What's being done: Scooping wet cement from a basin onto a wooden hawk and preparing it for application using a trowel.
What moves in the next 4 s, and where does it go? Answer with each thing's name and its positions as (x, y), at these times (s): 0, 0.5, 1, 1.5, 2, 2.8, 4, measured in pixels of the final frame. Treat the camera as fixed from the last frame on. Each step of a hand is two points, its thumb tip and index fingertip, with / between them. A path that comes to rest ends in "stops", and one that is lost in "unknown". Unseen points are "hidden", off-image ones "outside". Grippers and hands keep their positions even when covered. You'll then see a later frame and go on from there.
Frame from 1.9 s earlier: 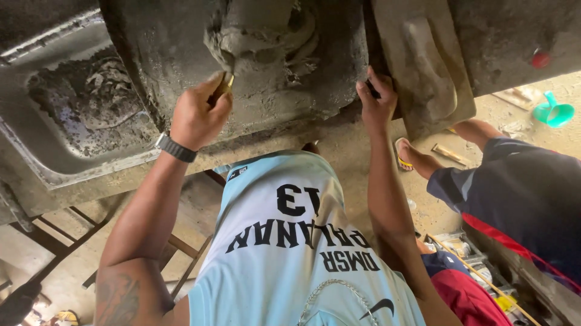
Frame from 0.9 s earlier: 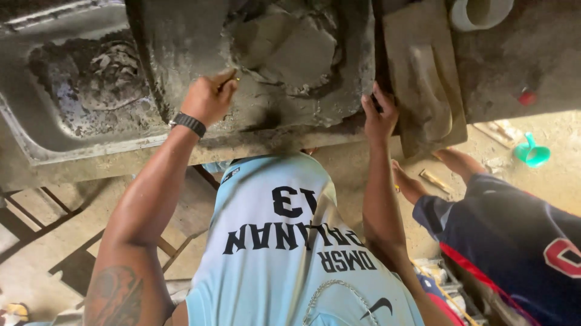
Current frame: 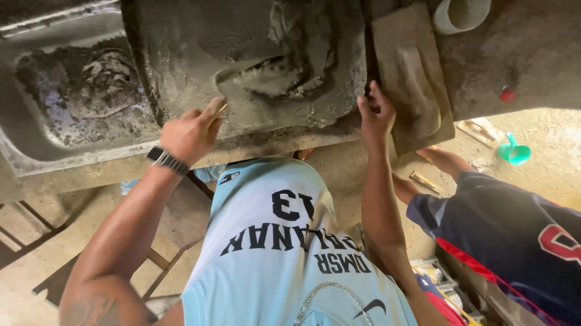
metal trowel with wooden handle: (243, 74) (186, 56) (257, 69) (229, 65) (233, 69) (186, 69) (255, 75)
translucent plastic cup: (461, 14) (458, 15) (465, 7) (309, 52) (273, 41) (325, 5) (446, 23)
left hand: (221, 118)/(222, 97) (184, 97)/(181, 87) (237, 98)/(243, 89) (224, 93)/(226, 84) (227, 95)/(231, 90) (188, 102)/(183, 95) (240, 109)/(240, 105)
right hand: (365, 97)/(376, 82) (425, 21)/(496, 12) (439, 18)/(513, 1) (308, 71)/(324, 25) (278, 61)/(278, 14) (318, 24)/outside (391, 71)/(442, 64)

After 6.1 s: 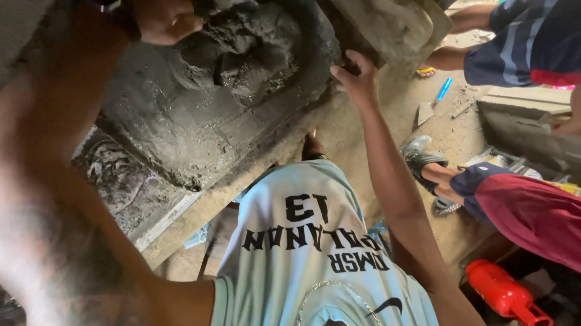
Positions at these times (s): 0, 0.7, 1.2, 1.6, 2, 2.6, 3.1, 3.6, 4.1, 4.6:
metal trowel with wooden handle: (222, 14) (258, 89) (142, 124) (176, 65) (198, 86) (125, 146) (160, 121) (202, 58) (154, 154) (219, 86)
left hand: (199, 31)/(184, 35) (241, 126)/(237, 122) (149, 158)/(151, 161) (167, 101)/(166, 96) (202, 132)/(198, 131) (146, 172)/(139, 170) (166, 157)/(166, 164) (183, 83)/(183, 73) (170, 193)/(169, 192) (230, 129)/(221, 124)

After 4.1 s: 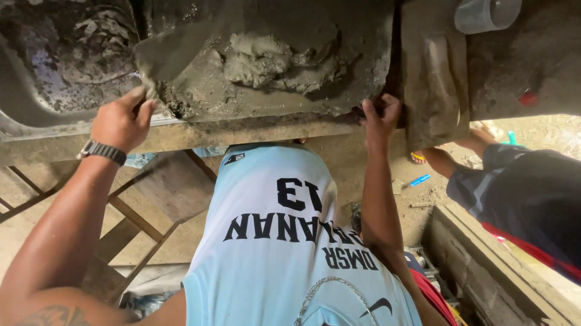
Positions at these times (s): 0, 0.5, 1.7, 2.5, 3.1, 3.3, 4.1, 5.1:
metal trowel with wooden handle: (165, 56) (269, 44) (204, 33) (248, 62) (265, 63) (266, 66) (253, 72) (230, 60)
left hand: (154, 100)/(153, 99) (251, 87)/(246, 76) (183, 54)/(180, 48) (229, 91)/(225, 85) (248, 115)/(253, 87) (248, 122)/(253, 96) (247, 122)/(247, 120) (195, 97)/(196, 83)

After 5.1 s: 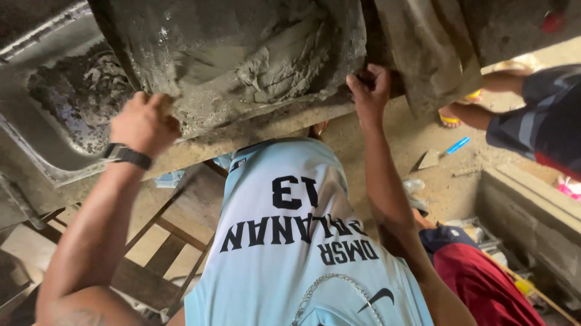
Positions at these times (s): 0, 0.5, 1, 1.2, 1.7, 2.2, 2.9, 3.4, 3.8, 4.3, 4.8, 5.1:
metal trowel with wooden handle: (195, 71) (193, 115) (231, 102) (246, 98) (234, 72) (243, 97) (278, 105) (257, 67) (251, 54) (273, 45) (296, 92) (302, 56)
left hand: (170, 114)/(170, 101) (161, 117)/(154, 97) (211, 98)/(192, 93) (222, 96)/(206, 89) (202, 68)/(200, 72) (208, 107)/(196, 99) (248, 102)/(240, 95) (230, 77)/(222, 97) (222, 73)/(210, 78) (243, 42)/(220, 59) (267, 98)/(257, 110) (278, 72)/(267, 88)

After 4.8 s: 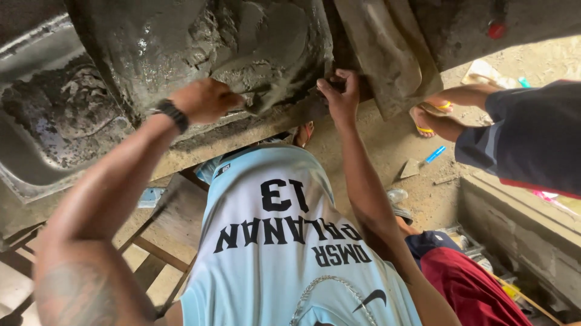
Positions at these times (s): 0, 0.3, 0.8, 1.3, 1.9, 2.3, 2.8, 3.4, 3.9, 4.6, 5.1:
metal trowel with wooden handle: (268, 91) (273, 59) (200, 110) (218, 67) (191, 103) (118, 80) (182, 85) (169, 85) (211, 82) (212, 67) (228, 66)
left hand: (239, 96)/(231, 109) (250, 74)/(241, 90) (156, 124)/(147, 124) (179, 77)/(172, 75) (163, 108)/(153, 100) (97, 111)/(116, 129) (180, 117)/(183, 143) (188, 121)/(197, 126) (193, 89)/(195, 96) (209, 125)/(205, 125) (230, 104)/(232, 96)
right hand: (321, 80)/(335, 72) (320, 80)/(334, 73) (322, 81)/(337, 73) (320, 77)/(341, 69) (319, 73)/(335, 67) (319, 81)/(340, 80) (328, 89)/(333, 86) (323, 73)/(340, 64) stops

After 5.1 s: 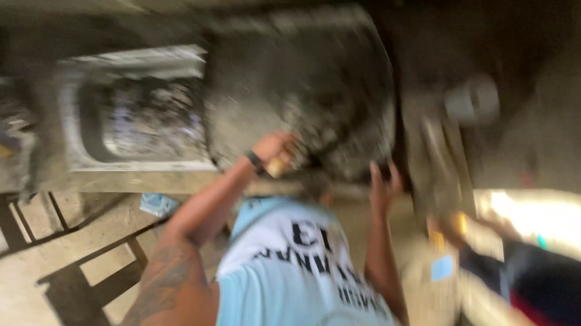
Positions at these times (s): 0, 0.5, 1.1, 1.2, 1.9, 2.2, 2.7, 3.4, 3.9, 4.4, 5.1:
metal trowel with wooden handle: (304, 127) (305, 116) (270, 113) (255, 122) (278, 121) (300, 51) (276, 103) (304, 119) (280, 124) (299, 105) (278, 124)
left hand: (293, 155)/(295, 149) (280, 158)/(284, 149) (256, 150)/(262, 156) (246, 155)/(255, 156) (258, 139)/(259, 131) (280, 81)/(278, 76) (257, 105)/(262, 99) (291, 139)/(288, 148) (242, 138)/(258, 135) (280, 126)/(274, 132) (259, 156)/(254, 150)

